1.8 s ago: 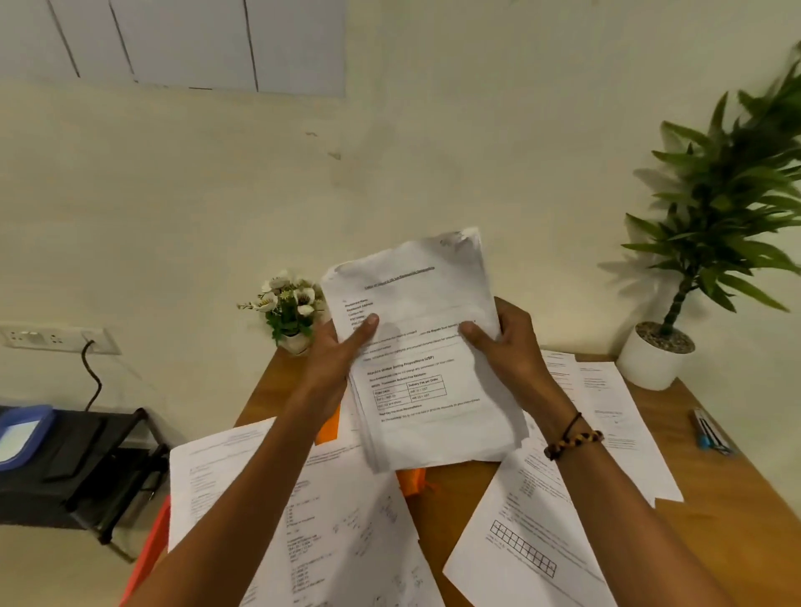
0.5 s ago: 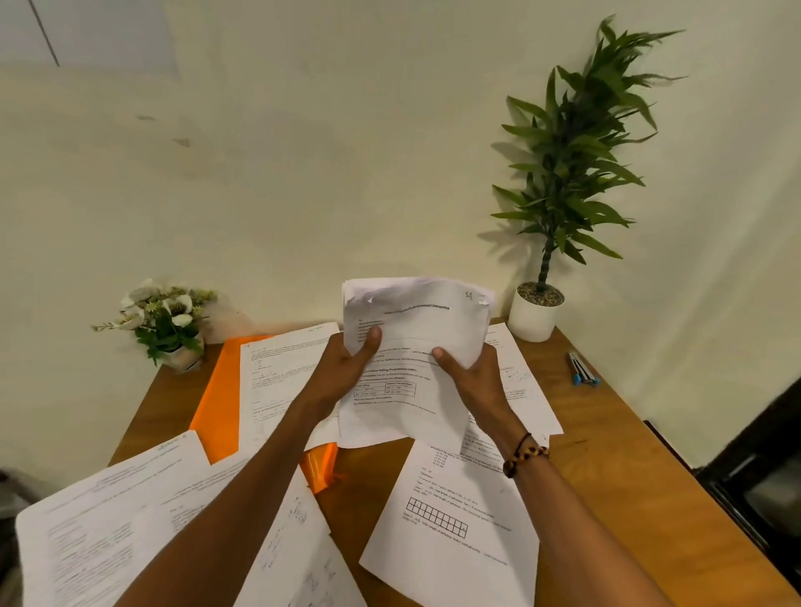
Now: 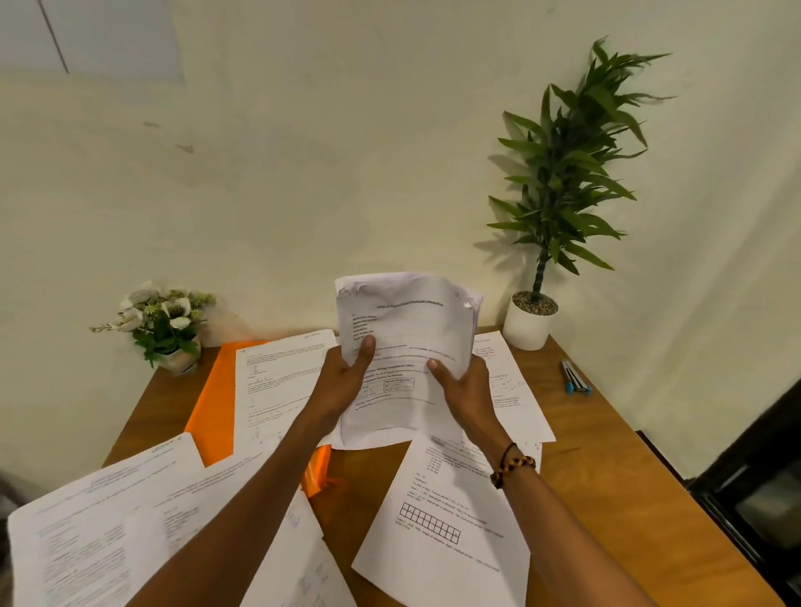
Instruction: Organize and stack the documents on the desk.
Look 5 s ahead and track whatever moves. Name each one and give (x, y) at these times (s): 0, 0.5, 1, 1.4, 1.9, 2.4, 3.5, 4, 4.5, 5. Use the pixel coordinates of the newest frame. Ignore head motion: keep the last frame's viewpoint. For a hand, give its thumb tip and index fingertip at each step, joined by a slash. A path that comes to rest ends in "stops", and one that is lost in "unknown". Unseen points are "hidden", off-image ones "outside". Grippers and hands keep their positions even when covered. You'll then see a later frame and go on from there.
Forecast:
thick stack of printed documents: (405, 360) (398, 414) (413, 382) (414, 382) (422, 470) (447, 487) (477, 469) (492, 366) (479, 373) (471, 379)
left hand: (375, 336)/(379, 340) (336, 325)/(356, 333) (373, 322)/(388, 336) (373, 318)/(388, 331) (378, 355)/(391, 365) (414, 376)/(421, 383) (447, 376)/(457, 379) (447, 297)/(460, 308) (444, 331)/(455, 339) (439, 334)/(448, 343)
right hand: (430, 357)/(439, 347) (420, 404)/(431, 383) (443, 364)/(453, 349) (447, 354)/(449, 354) (454, 426)/(463, 412) (511, 406)/(509, 403) (522, 414)/(539, 409) (524, 354)/(526, 342) (504, 368)/(508, 357) (500, 374)/(504, 364)

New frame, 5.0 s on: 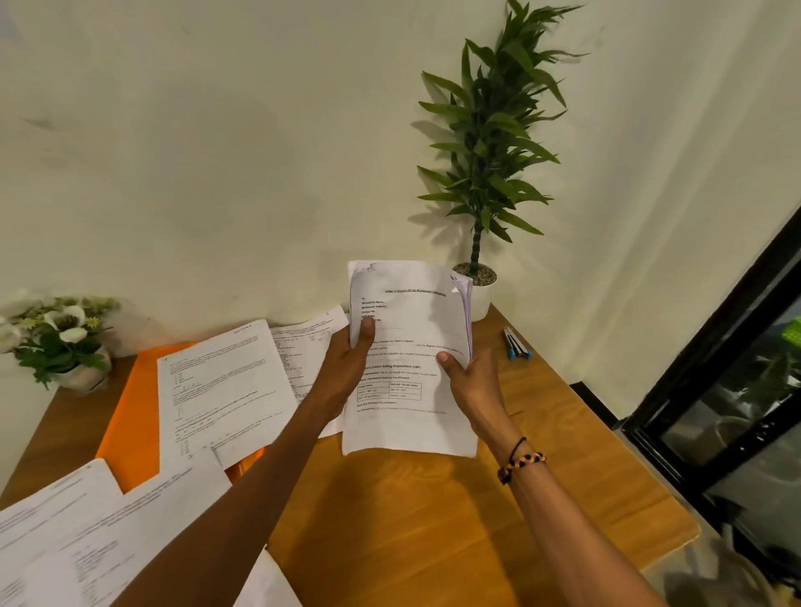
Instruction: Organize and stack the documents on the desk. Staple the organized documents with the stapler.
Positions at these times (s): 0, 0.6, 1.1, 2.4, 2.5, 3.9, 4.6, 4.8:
thick stack of printed documents: (409, 360) (413, 353) (405, 371) (397, 476) (398, 476) (404, 472) (408, 475) (410, 477)
blue and silver stapler: (516, 344) (516, 344) (516, 344) (516, 344) (516, 344) hidden (479, 379) (480, 384)
left hand: (371, 317)/(383, 326) (384, 334)/(380, 334) (349, 325)/(366, 334) (429, 378)/(416, 398) (431, 383)/(420, 402) (459, 392)/(453, 395) (465, 393)/(462, 396) (469, 395)/(466, 397)
right hand: (439, 352)/(443, 341) (435, 351)/(443, 341) (431, 377)/(443, 366) (449, 356)/(444, 364) (440, 370)/(445, 371) unknown

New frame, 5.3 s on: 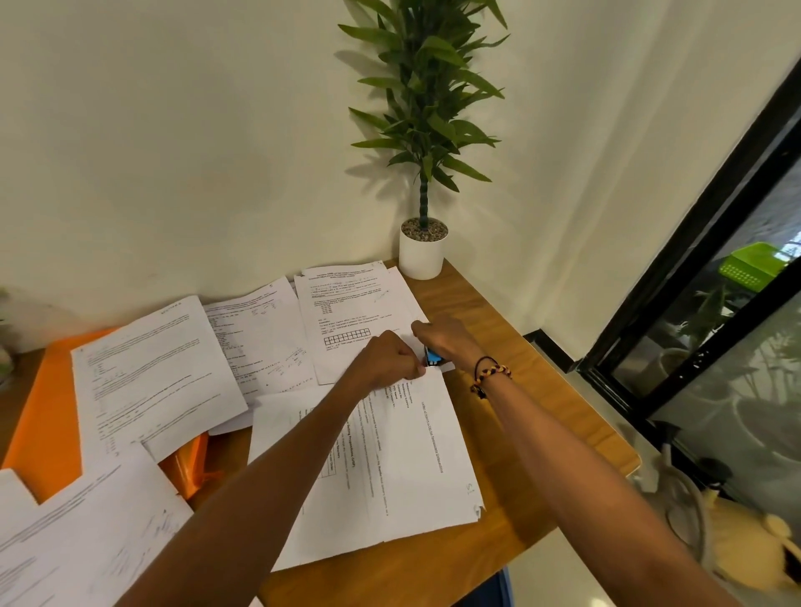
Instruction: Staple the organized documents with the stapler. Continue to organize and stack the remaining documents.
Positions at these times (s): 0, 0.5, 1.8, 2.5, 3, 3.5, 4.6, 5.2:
thick stack of printed documents: (369, 461) (367, 466) (387, 465) (474, 402) (500, 400) (499, 384) stops
blue and silver stapler: (432, 354) (430, 367) (454, 341) (460, 337) (466, 351) (473, 366) stops
printed sheet with a grid diagram: (349, 320) (349, 320) (349, 320) (349, 320) (349, 320) (344, 326) (339, 378) (351, 434)
left hand: (423, 363)/(413, 359) (426, 375)/(415, 372) (427, 360)/(424, 363) (405, 344)/(402, 332) (417, 341)/(414, 330) (373, 350)/(368, 344) (360, 371)/(343, 334) (335, 329)/(332, 336)
right hand: (417, 326)/(430, 339) (410, 344)/(421, 363) (448, 293)/(448, 323) (455, 333)/(466, 336) (452, 351)/(465, 341) (385, 363)/(384, 346) (363, 343)/(380, 342) (372, 378)/(381, 381)

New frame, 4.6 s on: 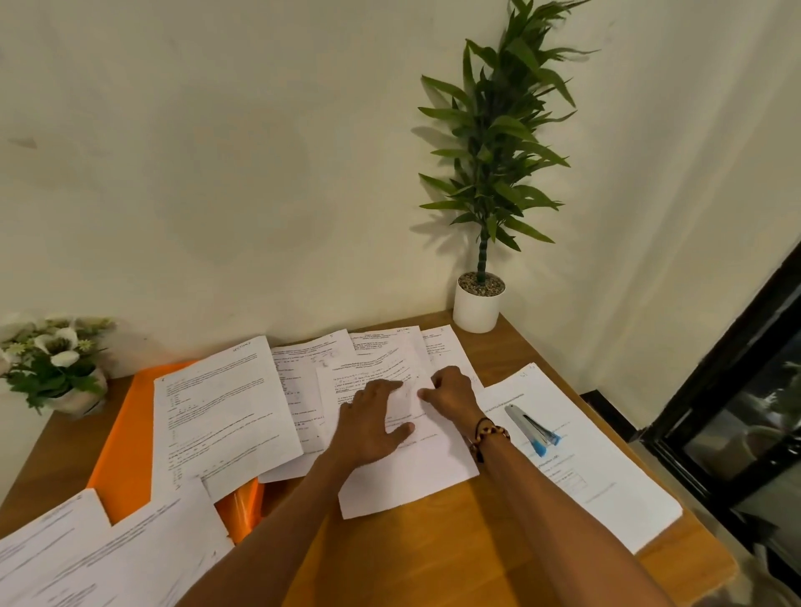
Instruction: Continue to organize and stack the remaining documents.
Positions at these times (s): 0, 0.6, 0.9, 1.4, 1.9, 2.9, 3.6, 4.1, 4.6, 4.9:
printed sheet with a grid diagram: (398, 432) (410, 493) (395, 513) (384, 515) (394, 499) (356, 446) (355, 414) (321, 439) (282, 466) (298, 440)
printed sheet with handwritten calculations: (138, 557) (138, 557) (138, 557) (138, 557) (138, 557) (138, 557) (138, 557) (138, 557) (138, 557) outside
printed sheet with lists and scribbles: (307, 388) (307, 388) (307, 388) (307, 388) (307, 388) (246, 466) (207, 469) stops
left hand: (415, 425)/(399, 384) (394, 380)/(390, 386) (392, 398)/(387, 402) (379, 413)/(369, 393) (375, 392)/(372, 400) (266, 361)/(280, 375) (282, 423)/(278, 394) (198, 432)/(207, 419) (219, 501)/(211, 460) (154, 483)/(140, 456)
right hand: (417, 394)/(435, 396) (427, 433)/(436, 437) (423, 392)/(428, 403) (406, 409)/(402, 401) (404, 402)/(380, 371) (350, 390)/(342, 375) (371, 371)/(366, 362) (327, 394)/(326, 389) (286, 414)/(292, 399) (310, 395)/(318, 382)

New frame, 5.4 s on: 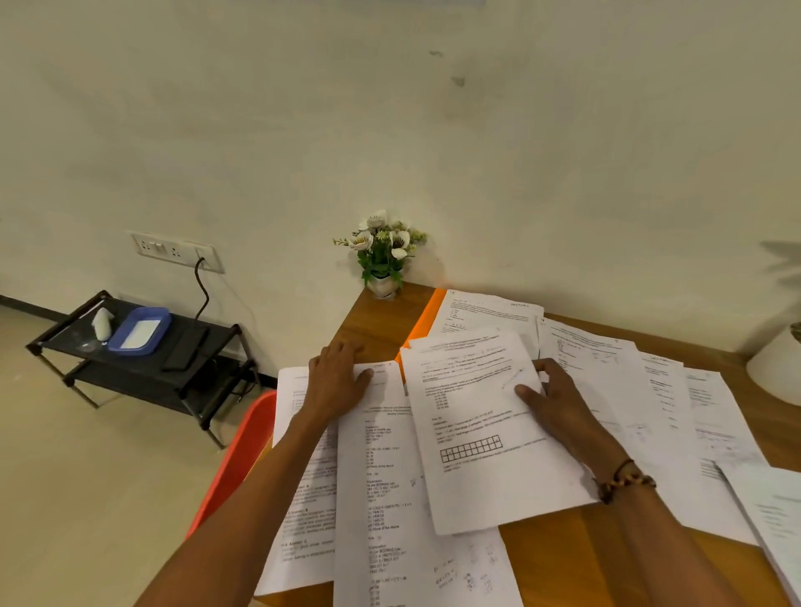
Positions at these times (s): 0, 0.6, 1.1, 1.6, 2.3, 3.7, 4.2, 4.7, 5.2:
printed sheet with a grid diagram: (488, 428) (476, 409) (385, 443) (384, 446) (294, 343) (370, 485) (404, 467) (472, 453) (505, 465)
printed sheet with dense paragraphs: (307, 488) (320, 466) (298, 383) (319, 322) (354, 221) hidden hidden hidden hidden
printed sheet with handwritten calculations: (413, 519) (413, 519) (413, 519) (413, 519) (430, 493) (455, 459) stops
left hand: (372, 368)/(361, 351) (369, 347)/(369, 348) (375, 326)/(377, 347) (381, 337)/(377, 338) (324, 231)/(323, 240) (413, 377)/(405, 383) (437, 363)/(437, 367) (513, 361)/(511, 362) (560, 384)/(557, 385)
right hand: (516, 385)/(521, 369) (515, 364)/(516, 352) (419, 387)/(425, 376) (413, 396)/(426, 381) (484, 368)/(452, 374) (490, 385)/(491, 386) (493, 415)/(492, 416) (570, 392)/(571, 380) (607, 409)/(608, 396)

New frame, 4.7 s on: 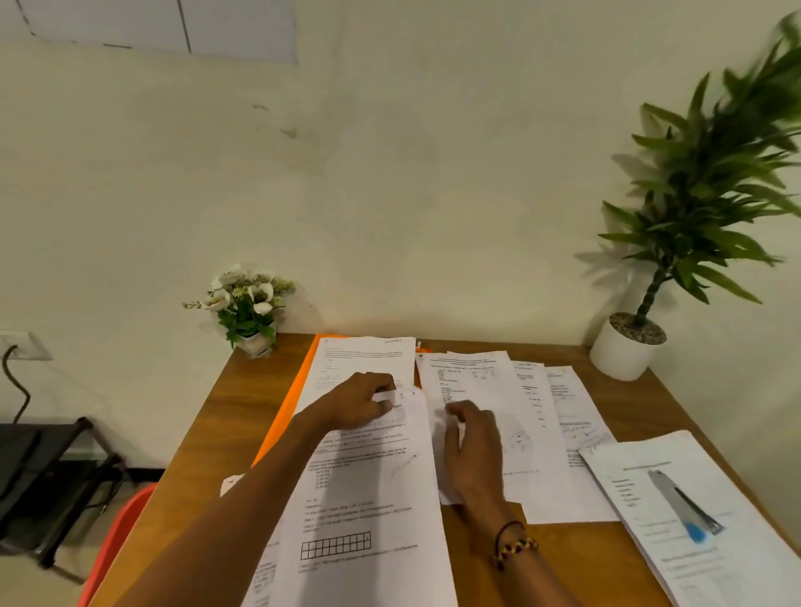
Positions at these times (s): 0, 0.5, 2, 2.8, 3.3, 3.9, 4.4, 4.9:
printed sheet with a grid diagram: (363, 513) (398, 516) (484, 529) (517, 469) (469, 516) (464, 525) stops
printed sheet with short lines and notes: (581, 426) (581, 426) (570, 329) (639, 470) (528, 454) (588, 603) stops
printed sheet with bold text lines: (544, 432) (544, 432) (544, 432) (544, 432) (544, 432) (536, 397) (594, 386) (564, 385)
left hand: (392, 402)/(389, 404) (439, 415)/(436, 417) (504, 419)/(504, 414) (490, 352)/(485, 355) (472, 414)/(469, 396) (466, 427)/(464, 410) (466, 427)/(465, 416) (465, 429)/(466, 421)
right hand: (448, 421)/(448, 408) (484, 428)/(485, 414) (607, 352)/(606, 329) (550, 386)/(528, 402) (518, 431)/(522, 442) (541, 405)/(544, 412) (668, 370)/(657, 372) (634, 374)/(627, 374)

